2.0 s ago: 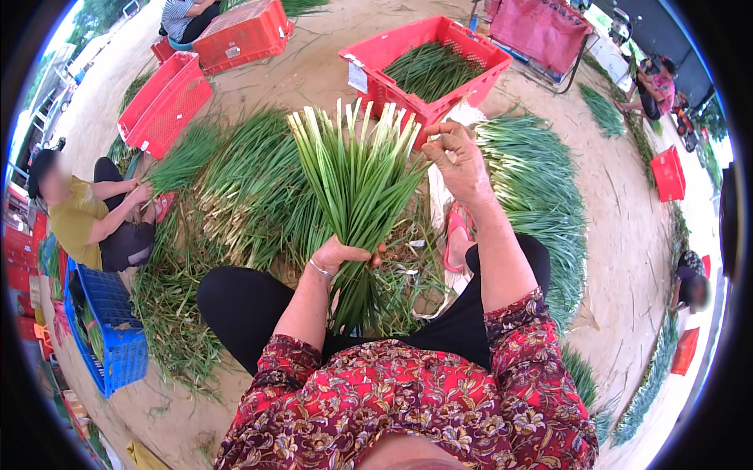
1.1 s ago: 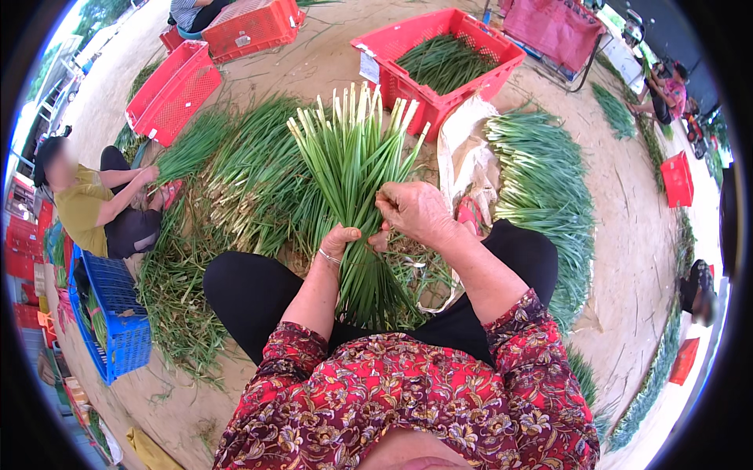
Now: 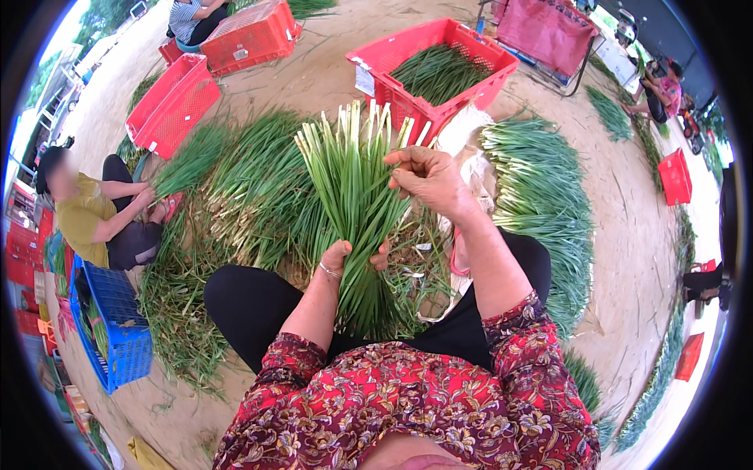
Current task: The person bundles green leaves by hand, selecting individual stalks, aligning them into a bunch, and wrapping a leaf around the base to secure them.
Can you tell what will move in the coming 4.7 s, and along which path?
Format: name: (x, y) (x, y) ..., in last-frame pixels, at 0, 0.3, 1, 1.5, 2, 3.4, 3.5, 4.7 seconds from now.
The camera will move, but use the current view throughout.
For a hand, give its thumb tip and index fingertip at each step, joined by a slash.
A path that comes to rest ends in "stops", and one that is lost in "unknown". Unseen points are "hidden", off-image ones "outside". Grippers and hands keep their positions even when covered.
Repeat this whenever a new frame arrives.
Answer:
bunch of green stalks with white ends: (359, 209) (365, 210) (386, 225) (370, 216) (361, 212) (401, 224) stops
left hand: (350, 245)/(383, 235) (364, 250)/(387, 233) (374, 269)/(391, 255) (365, 260)/(372, 266) (358, 258)/(368, 256) (395, 267)/(398, 253) (394, 268)/(398, 253) (385, 260)/(379, 244)
right hand: (391, 176)/(389, 165) (389, 188)/(393, 184) (433, 161)/(428, 150) (483, 117)/(482, 119) (426, 149)/(437, 136) (431, 143)/(440, 121) (427, 153)/(443, 120) (433, 159)/(431, 154)

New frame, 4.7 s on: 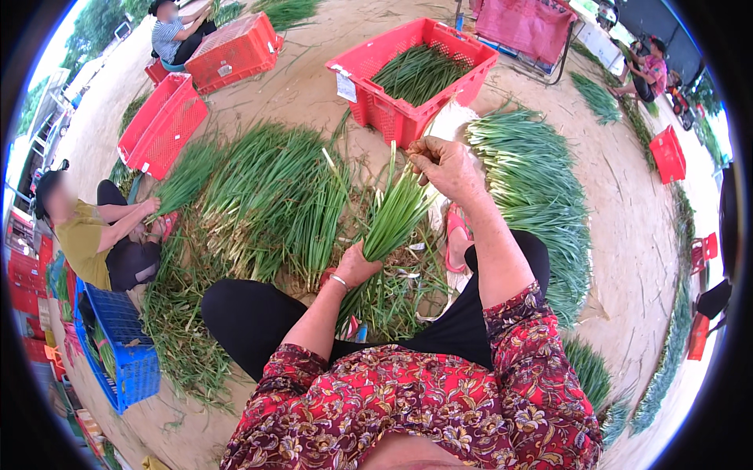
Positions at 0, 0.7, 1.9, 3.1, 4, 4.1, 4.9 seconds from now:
bunch of green stalks with white ends: (388, 227) (385, 218) (327, 205) (291, 189) (359, 209) (347, 209) (353, 204)
left hand: (380, 263)/(373, 247) (375, 254)/(366, 232) (332, 232)/(319, 216) (313, 219)/(301, 200) (362, 255)/(366, 234) (353, 253)/(356, 234) (368, 246)/(373, 233)
right hand: (416, 159)/(415, 154) (410, 169)/(417, 167) (432, 149)/(425, 149) (354, 242)/(357, 242) (438, 145)/(434, 144) (464, 135)/(460, 135) (430, 185)/(428, 151)

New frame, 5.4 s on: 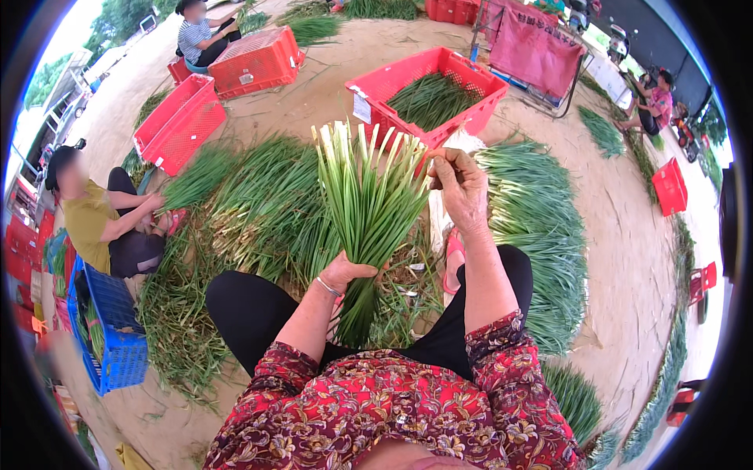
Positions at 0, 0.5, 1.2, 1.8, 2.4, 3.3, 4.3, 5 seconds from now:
bunch of green stalks with white ends: (368, 226) (374, 235) (363, 236) (354, 229) (363, 235) (363, 234) (338, 229) (361, 233)
left hand: (376, 272)/(385, 255) (377, 282)/(386, 264) (366, 280)/(376, 261) (359, 265)/(362, 246) (362, 276)/(368, 258) (361, 276)/(369, 258) (342, 259)/(358, 239) (363, 270)/(379, 250)
right hand: (437, 161)/(432, 157) (432, 175)/(432, 165) (441, 170)/(443, 164) (430, 181)/(433, 178) (427, 186)/(434, 184) (434, 188)/(435, 190) (430, 205)/(427, 201) (406, 184)/(413, 171)

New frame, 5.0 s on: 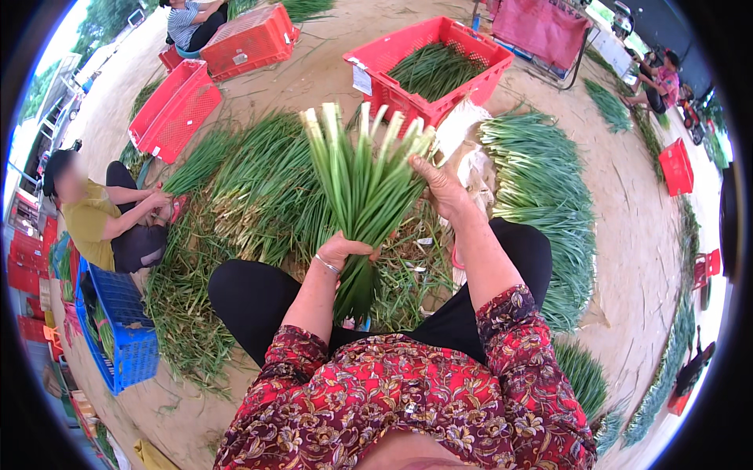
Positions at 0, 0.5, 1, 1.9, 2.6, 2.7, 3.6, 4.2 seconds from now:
bunch of green stalks with white ends: (366, 209) (280, 151) (291, 156) (366, 208) (389, 216) (377, 221) (362, 229) (360, 219)
left hand: (369, 249)/(386, 227) (309, 168)/(304, 142) (301, 176)/(309, 168) (375, 256)/(376, 226) (402, 270)/(407, 250) (395, 273)/(400, 254) (377, 273)/(374, 247) (374, 260)/(367, 234)
right hand: (412, 156)/(420, 142) (378, 316)/(391, 320) (361, 320)/(365, 332) (421, 174)/(414, 183) (497, 126)/(485, 119) (471, 121)/(472, 111) (426, 185)/(427, 176) (475, 132)/(475, 126)

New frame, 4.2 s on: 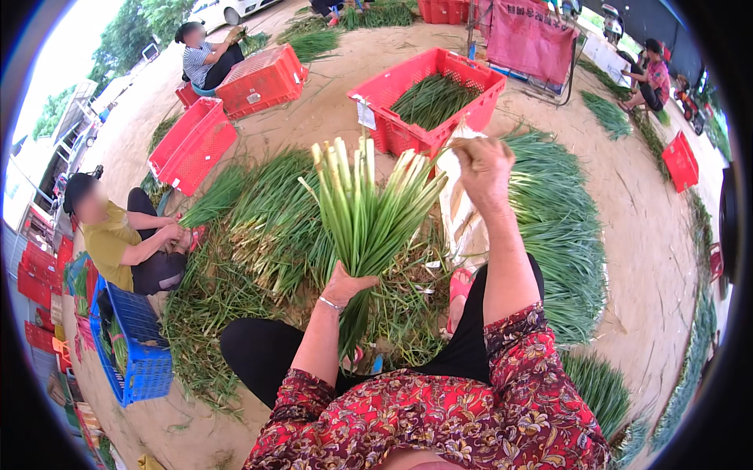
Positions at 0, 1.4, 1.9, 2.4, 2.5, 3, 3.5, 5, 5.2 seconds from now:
bunch of green stalks with white ends: (364, 240) (359, 244) (362, 247) (358, 254) (356, 252) (347, 259) (331, 253) (363, 251) (363, 251)
left hand: (378, 277)/(371, 254) (374, 285)/(368, 260) (372, 289)/(375, 271) (361, 297)/(368, 275) (360, 293)/(361, 268) (351, 302)/(353, 274) (335, 288)/(351, 266) (375, 283)/(369, 262) (374, 285)/(371, 267)
right hand: (458, 150)/(457, 145) (439, 158)/(435, 160) (424, 196)/(423, 191) (426, 201)/(412, 200) (425, 203)/(412, 202) (418, 214)/(403, 208) (493, 144)/(491, 150) (400, 207)/(399, 196) (407, 192)/(408, 188)

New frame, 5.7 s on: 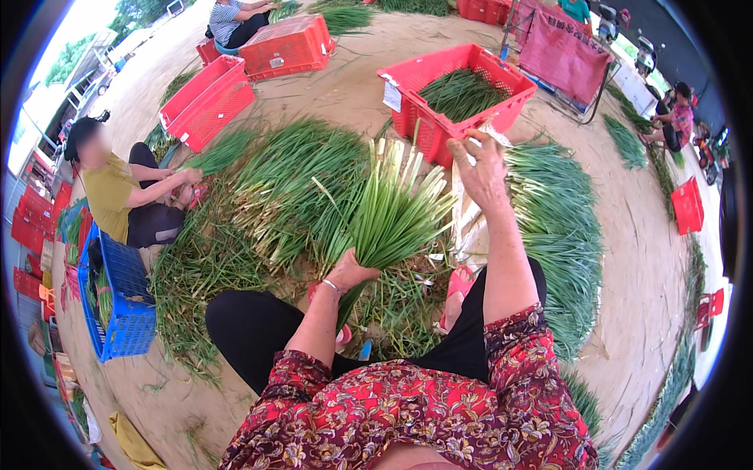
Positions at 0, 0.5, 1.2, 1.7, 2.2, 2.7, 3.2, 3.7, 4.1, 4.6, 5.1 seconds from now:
bunch of green stalks with white ends: (382, 235) (394, 240) (392, 235) (395, 229) (395, 232) (387, 227) (377, 221) (353, 224) (341, 216) (361, 220) (350, 213)
left hand: (379, 274)/(380, 257) (390, 276)/(392, 261) (381, 266)/(378, 252) (386, 261)/(380, 235) (381, 265)/(374, 237) (374, 261)/(365, 230) (371, 256)/(357, 228) (368, 248)/(367, 243) (356, 244)/(363, 233) (373, 257)/(374, 238) (365, 253)/(362, 230)
right hand: (447, 147)/(459, 146) (466, 141)/(458, 144) (419, 174)/(428, 172) (433, 172)/(430, 174) (435, 173)/(436, 181) (437, 171)/(438, 175) (439, 175)/(442, 181) (433, 224)/(431, 217) (429, 180)/(426, 174) (458, 154)/(462, 154) (483, 151)/(481, 162)

